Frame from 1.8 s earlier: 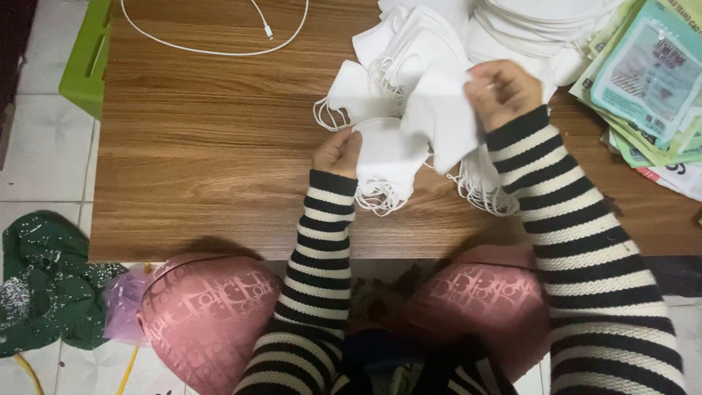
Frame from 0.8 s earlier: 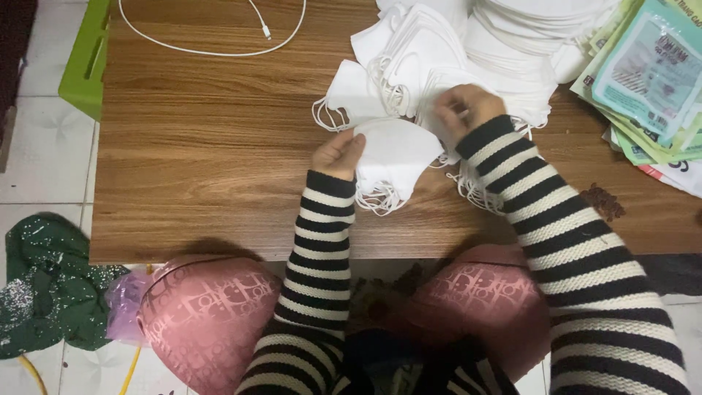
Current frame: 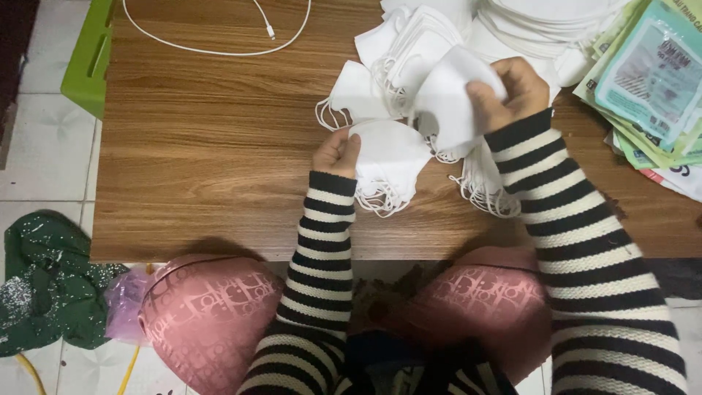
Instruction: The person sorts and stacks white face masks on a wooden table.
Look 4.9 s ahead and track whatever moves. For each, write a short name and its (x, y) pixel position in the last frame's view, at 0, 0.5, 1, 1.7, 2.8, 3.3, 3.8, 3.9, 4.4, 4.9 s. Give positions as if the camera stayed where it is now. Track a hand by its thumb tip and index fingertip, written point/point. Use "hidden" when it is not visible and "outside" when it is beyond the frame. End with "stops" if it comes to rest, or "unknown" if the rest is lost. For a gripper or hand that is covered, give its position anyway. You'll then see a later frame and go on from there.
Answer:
stack of white face masks: (387, 162) (393, 171) (395, 165) (394, 167) (398, 173) (297, 140) (318, 141) (335, 142) (389, 162) (391, 164)
small bunch of white masks: hidden hidden hidden hidden hidden (376, 171) (382, 181) (396, 164) (450, 124) hidden
white face mask: (452, 99) (401, 164) hidden hidden hidden hidden hidden hidden hidden hidden
white face mask: hidden hidden hidden (448, 112) (402, 170) hidden hidden hidden hidden hidden
left hand: (355, 139)/(358, 130) (373, 140)/(375, 132) (365, 137)/(362, 126) (363, 140)/(362, 129) (382, 150)/(378, 137) (317, 124)/(314, 115) (321, 126)/(317, 116) (322, 128)/(318, 116) (360, 140)/(361, 128) (366, 147)/(367, 129)
right hand: (474, 86)/(484, 77) (400, 151)/(407, 142) (463, 112)/(474, 93) (464, 117)/(467, 104) (396, 154)/(404, 150) (378, 163)/(388, 128) (378, 177)/(397, 147) (403, 159)/(409, 128) (469, 117)/(475, 92) (479, 86)/(484, 79)

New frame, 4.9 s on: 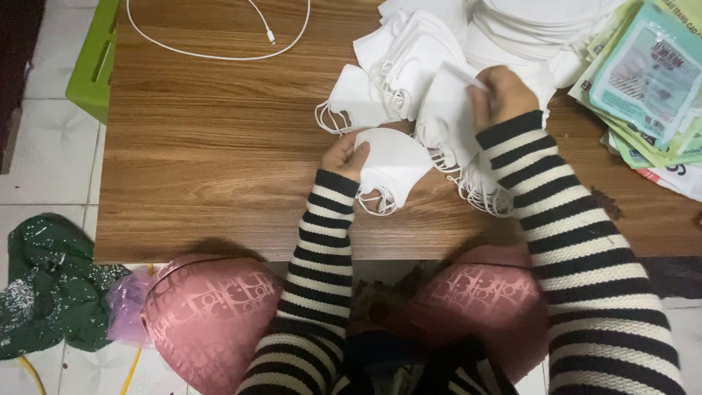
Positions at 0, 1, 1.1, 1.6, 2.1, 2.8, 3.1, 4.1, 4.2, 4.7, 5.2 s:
white face mask: (450, 108) (396, 168) hidden hidden hidden hidden hidden hidden hidden hidden hidden
white face mask: hidden hidden hidden hidden hidden (443, 117) (428, 124) (400, 167) hidden hidden hidden
right hand: (477, 87)/(482, 80) (406, 138)/(412, 128) (430, 119)/(437, 103) (462, 113)/(473, 91) (461, 119)/(473, 95) (465, 112)/(463, 100) (440, 107)/(449, 104) (404, 131)/(408, 128) (425, 115)/(431, 112) (460, 116)/(471, 94) (462, 105)/(465, 101)

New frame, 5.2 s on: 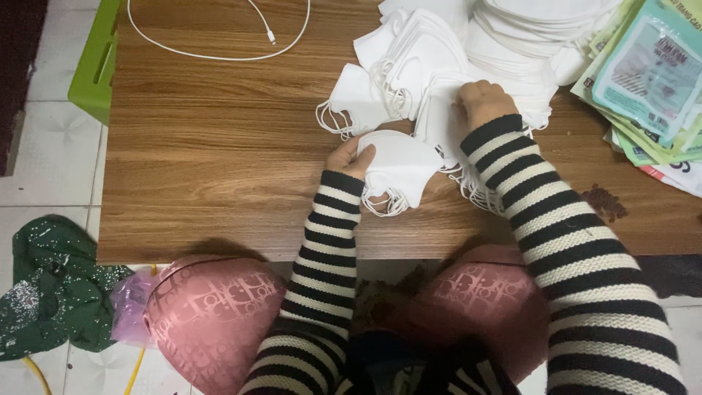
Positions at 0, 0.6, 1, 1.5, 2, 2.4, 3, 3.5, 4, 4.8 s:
stack of white face masks: (397, 168) (394, 168) (382, 175) (392, 174) (392, 173) (395, 175) (402, 173) (403, 174) (399, 169) (395, 176)
white face mask: (443, 116) (445, 112) (423, 145) (399, 167) (399, 175) hidden hidden hidden hidden hidden
white face mask: hidden hidden hidden hidden hidden hidden hidden (440, 112) (448, 112) (401, 170)
left hand: (370, 146)/(368, 134) (369, 151)/(366, 132) (369, 150)/(371, 132) (367, 141)/(370, 133) (364, 143)/(365, 133) (377, 155)/(370, 131) (382, 169)/(390, 156) (380, 169)/(391, 157) (376, 166)/(386, 152) (382, 150)/(380, 152)
right hand: (463, 103)/(465, 99) (467, 81)/(474, 73) (434, 105)/(441, 99) (401, 139)/(404, 129) (399, 153)/(401, 141) (391, 153)/(398, 126) (410, 125)/(420, 117) (448, 125)/(462, 103) (464, 88)/(474, 84) (399, 153)/(407, 145)

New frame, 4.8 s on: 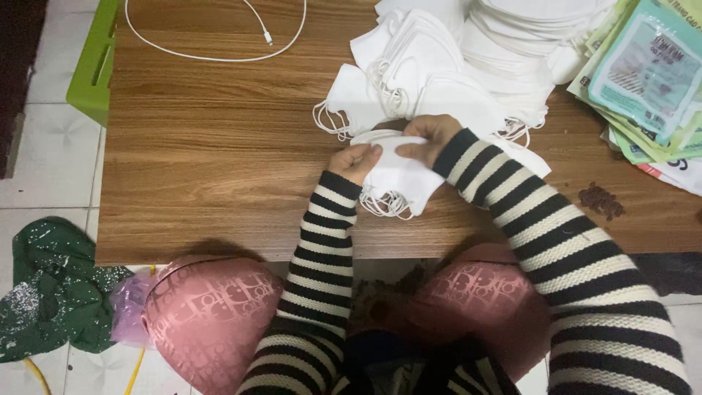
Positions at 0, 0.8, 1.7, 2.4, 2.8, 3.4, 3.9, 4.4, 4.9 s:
stack of white face masks: (393, 176) (391, 169) (376, 167) (390, 159) (384, 158) (380, 160) (381, 160) (383, 157) (387, 166)
white face mask: hidden (442, 115) (419, 148) (392, 154) hidden hidden hidden hidden hidden
white face mask: hidden hidden hidden hidden hidden (444, 115) (448, 115) (463, 88) (396, 159)
left hand: (380, 150)/(379, 152) (372, 150)/(369, 147) (355, 136)/(358, 128) (351, 134)/(356, 125) (342, 132)/(348, 125) (336, 133)/(343, 127) (342, 136)/(345, 128) (346, 135)/(351, 125) (357, 132)/(358, 124)
right hand: (397, 152)/(405, 144) (457, 121)/(472, 91) (418, 134)/(427, 133) (419, 114)/(422, 117) (458, 120)/(478, 89) (476, 107)/(479, 101) (484, 94)/(489, 95) (515, 51)/(528, 55) (404, 128)/(415, 122)

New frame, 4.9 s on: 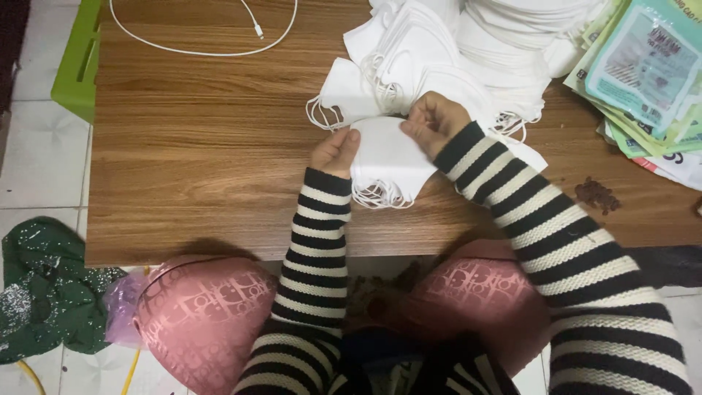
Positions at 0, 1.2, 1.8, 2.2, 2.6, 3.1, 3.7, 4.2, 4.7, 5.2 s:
stack of white face masks: (384, 165) (387, 162) (388, 161) (387, 161) (383, 166) (385, 158) (304, 136) (351, 142) (379, 153) (377, 152)
small bunch of white masks: hidden hidden hidden hidden hidden hidden (374, 165) (425, 128) (444, 113) hidden
white face mask: hidden (440, 114) (442, 112) (456, 86) (394, 158) hidden hidden hidden hidden hidden
left hand: (354, 130)/(355, 123) (354, 137)/(355, 130) (354, 136)/(356, 129) (356, 140)/(356, 130) (353, 131)/(355, 124) (356, 131)/(352, 122) (321, 130)/(317, 120) (314, 127)/(315, 115) (344, 133)/(341, 124) (348, 136)/(348, 124)
right hand: (401, 126)/(412, 120) (461, 121)/(475, 93) (469, 107)/(475, 100) (504, 56)/(516, 57) (407, 134)/(414, 125) (405, 115)/(411, 119) (382, 165)/(391, 119) (439, 128)/(450, 95) (463, 110)/(469, 74) (483, 73)/(486, 69)

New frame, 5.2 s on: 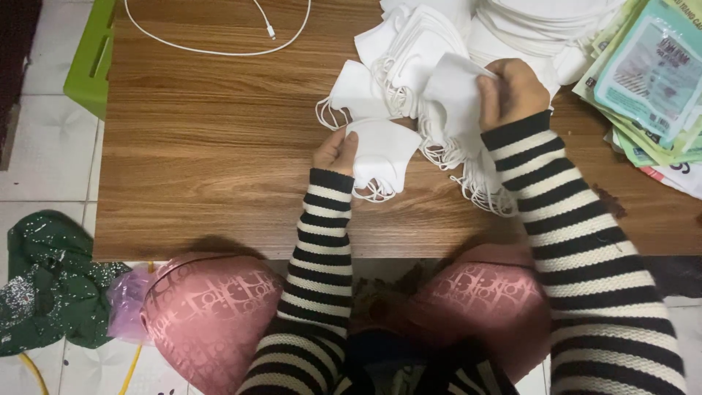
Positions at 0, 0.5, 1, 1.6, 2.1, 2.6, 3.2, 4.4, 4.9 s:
stack of white face masks: (382, 154) (387, 162) (396, 163) (395, 165) (393, 165) (389, 169) (398, 166) (377, 166) (390, 171)
white face mask: (455, 99) (400, 165) hidden hidden hidden hidden hidden hidden hidden
white face mask: hidden hidden hidden (442, 111) (451, 105) (399, 165) hidden hidden hidden
white face mask: hidden hidden hidden hidden hidden hidden (442, 110) (420, 156) (400, 161)
left hand: (353, 137)/(353, 125) (362, 136)/(363, 128) (368, 141)/(366, 131) (368, 145)/(365, 132) (366, 146)/(366, 131) (366, 141)/(368, 133) (371, 142)/(370, 134) (363, 139)/(363, 130) (366, 139)/(365, 129)
right hand: (489, 76)/(492, 72) (403, 144)/(408, 134) (418, 119)/(421, 112) (459, 109)/(473, 83) (477, 79)/(481, 71) (407, 138)/(412, 133) (459, 119)/(471, 90) (427, 134)/(427, 127) (411, 144)/(418, 138)

